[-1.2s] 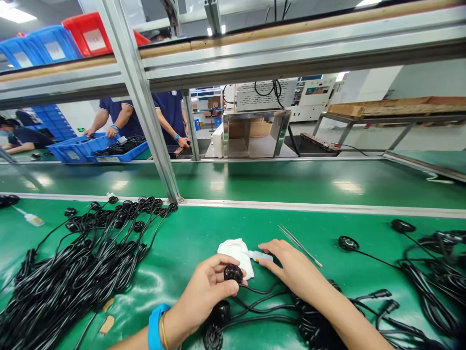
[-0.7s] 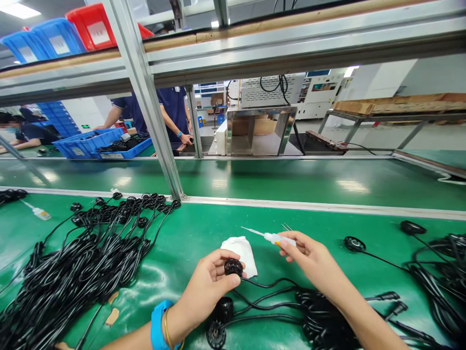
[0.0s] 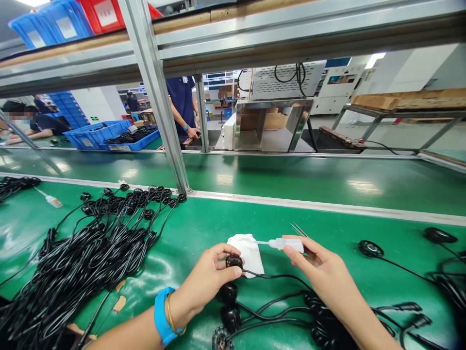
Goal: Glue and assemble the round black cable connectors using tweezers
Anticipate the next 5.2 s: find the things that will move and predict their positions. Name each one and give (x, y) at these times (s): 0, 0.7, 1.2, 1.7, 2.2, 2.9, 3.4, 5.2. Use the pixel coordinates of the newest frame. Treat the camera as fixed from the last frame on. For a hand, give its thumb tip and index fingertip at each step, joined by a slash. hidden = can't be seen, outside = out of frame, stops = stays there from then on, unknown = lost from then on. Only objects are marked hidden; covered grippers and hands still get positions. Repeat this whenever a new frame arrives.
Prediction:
round black connector with cable: (234, 262) (232, 256) (232, 256) (231, 257) (234, 261) (241, 267) (240, 269) (238, 269)
small translucent glue bottle: (287, 245) (289, 259) (286, 269) (300, 245) (273, 252) stops
metal tweezers: (300, 231) (300, 231) (300, 231) (300, 231) (300, 231) (300, 231) (300, 231) (334, 239)
left hand: (245, 272)/(241, 256) (243, 264)/(236, 250) (244, 265)/(237, 251) (243, 263)/(236, 253) (244, 268)/(238, 255) (250, 278)/(249, 260) (249, 282)/(249, 264) (247, 282)/(249, 261)
right hand: (284, 246)/(281, 240) (288, 261)/(285, 256) (286, 273)/(281, 263) (297, 247)/(296, 243) (273, 253)/(273, 251) (259, 280)/(257, 280) (260, 281)/(259, 286) (309, 243)/(308, 242)

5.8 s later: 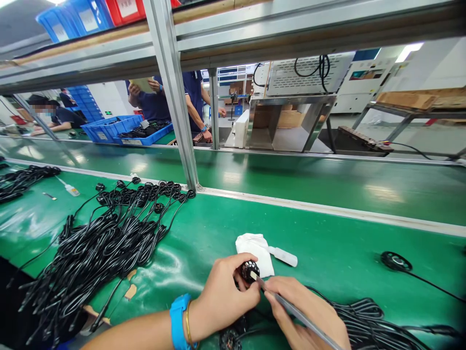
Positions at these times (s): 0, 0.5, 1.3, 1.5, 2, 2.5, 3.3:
round black connector with cable: (250, 271) (248, 273) (249, 270) (251, 272) (251, 267) (258, 277) (257, 278)
metal tweezers: (295, 311) (283, 306) (327, 280) (335, 250) (353, 253) stops
left hand: (258, 287)/(262, 264) (258, 291)/(263, 272) (257, 287)/(260, 266) (258, 290)/(262, 265) (260, 282)/(261, 260) (257, 287)/(269, 276) (259, 289)/(271, 275)
right hand: (275, 297)/(267, 292) (269, 291)/(260, 286) (302, 272)/(297, 278) (319, 253)/(326, 263) (270, 288)/(268, 286) (278, 290)/(278, 304) (277, 292)/(275, 301)

